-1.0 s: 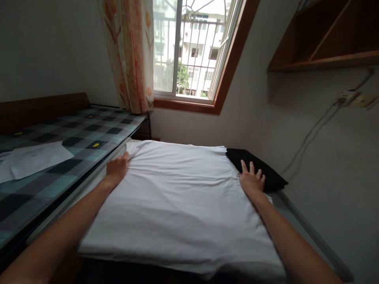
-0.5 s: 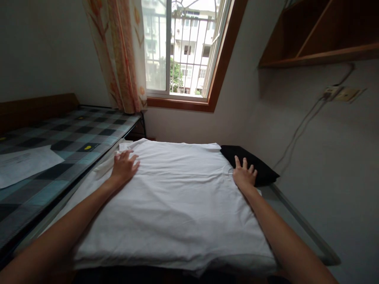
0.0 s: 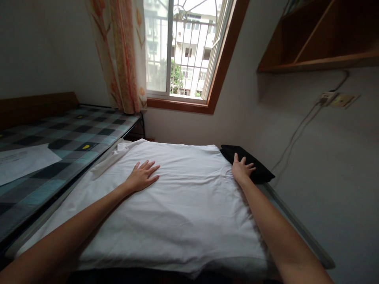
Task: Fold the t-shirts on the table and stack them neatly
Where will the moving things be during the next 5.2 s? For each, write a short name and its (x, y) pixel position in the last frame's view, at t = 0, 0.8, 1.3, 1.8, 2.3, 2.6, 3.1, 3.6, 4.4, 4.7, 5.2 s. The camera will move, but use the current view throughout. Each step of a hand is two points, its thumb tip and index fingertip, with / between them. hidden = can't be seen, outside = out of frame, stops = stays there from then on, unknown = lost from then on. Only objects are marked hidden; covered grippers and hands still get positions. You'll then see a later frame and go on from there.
white t-shirt: (172, 199) (173, 198) (174, 196) (172, 196) (173, 196) (173, 197) (172, 197) (169, 196) (172, 184) stops
right hand: (235, 162)/(237, 154) (236, 163)/(236, 153) (211, 165)/(214, 159) (209, 165)/(210, 160) (210, 167)/(211, 161) (210, 167)/(211, 162) (207, 167)/(209, 161) (204, 173)/(209, 165) (201, 163)/(204, 158) (206, 170)/(208, 162) (206, 170)/(208, 162)

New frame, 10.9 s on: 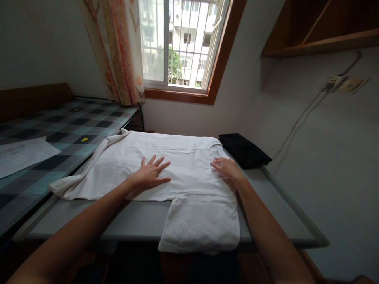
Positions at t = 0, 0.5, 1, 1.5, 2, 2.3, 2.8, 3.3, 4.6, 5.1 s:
white t-shirt: (169, 168) (169, 165) (168, 165) (168, 164) (165, 160) stops
right hand: (212, 164)/(212, 167) (211, 163)/(208, 158) (211, 163)/(209, 158) (211, 163)/(209, 158) (209, 163)/(209, 165) (204, 186)/(204, 180) (203, 171)/(203, 173) (208, 161)/(207, 162) (198, 164)/(193, 163) (211, 163)/(214, 165)

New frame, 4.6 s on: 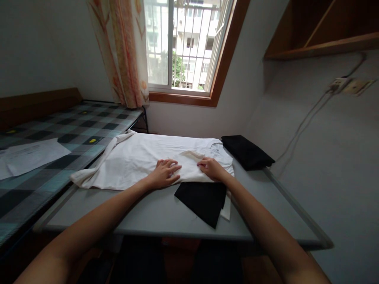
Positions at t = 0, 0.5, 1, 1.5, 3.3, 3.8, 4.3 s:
left hand: (179, 176)/(182, 168) (180, 176)/(179, 175) (176, 188)/(179, 183) (175, 175)/(178, 166) (96, 160)/(91, 169) (91, 151)/(83, 155) (96, 162)/(86, 162)
right hand: (201, 164)/(196, 163) (214, 163)/(217, 165) (224, 176)/(224, 174) (200, 163)/(197, 159) (195, 158)/(197, 153) stops

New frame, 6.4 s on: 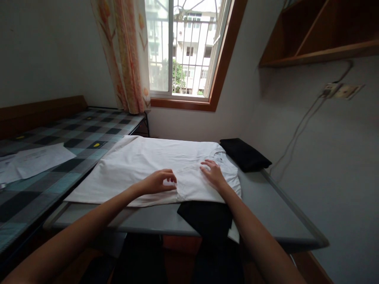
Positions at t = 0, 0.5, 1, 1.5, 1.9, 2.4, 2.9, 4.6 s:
white t-shirt: (165, 170) (166, 166) (165, 161) (165, 161) (164, 161) (164, 162) (165, 163) (171, 155)
unfolded black t-shirt: (207, 219) (208, 203) stops
left hand: (176, 189)/(176, 186) (180, 188)/(181, 188) (180, 171)/(177, 174) (176, 170)/(175, 170) (170, 171)/(170, 170) (129, 190)/(125, 183) (91, 185)/(100, 182) (135, 140)/(132, 138)
right hand: (202, 167)/(201, 164) (203, 180)/(204, 182) (220, 179)/(214, 174) (219, 169)/(219, 169) (221, 164)/(222, 166) (221, 166)/(222, 169) (221, 165)/(222, 167) (219, 156)/(219, 154)

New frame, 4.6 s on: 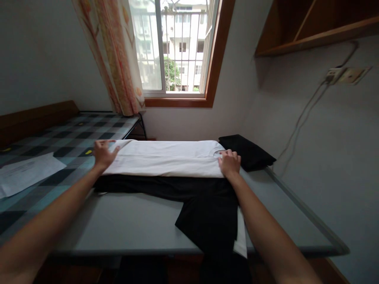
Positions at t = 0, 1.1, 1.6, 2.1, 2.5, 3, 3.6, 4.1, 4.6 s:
white t-shirt: (166, 159) (162, 167) (164, 167) (165, 168) (162, 167) stops
unfolded black t-shirt: (198, 199) (201, 211) (199, 208) stops
left hand: (124, 147)/(121, 144) (176, 200)/(181, 183) (126, 166)/(127, 160) (99, 166)/(92, 167) (94, 166)/(88, 163) (131, 167)/(134, 162) (144, 166)/(145, 166) (136, 164)/(136, 165) (134, 164)/(130, 164)
right hand: (218, 157)/(218, 154) (202, 178)/(201, 169) (219, 169)/(218, 165) (218, 171)/(217, 167) (236, 164)/(232, 161) (228, 163)/(227, 164) stops

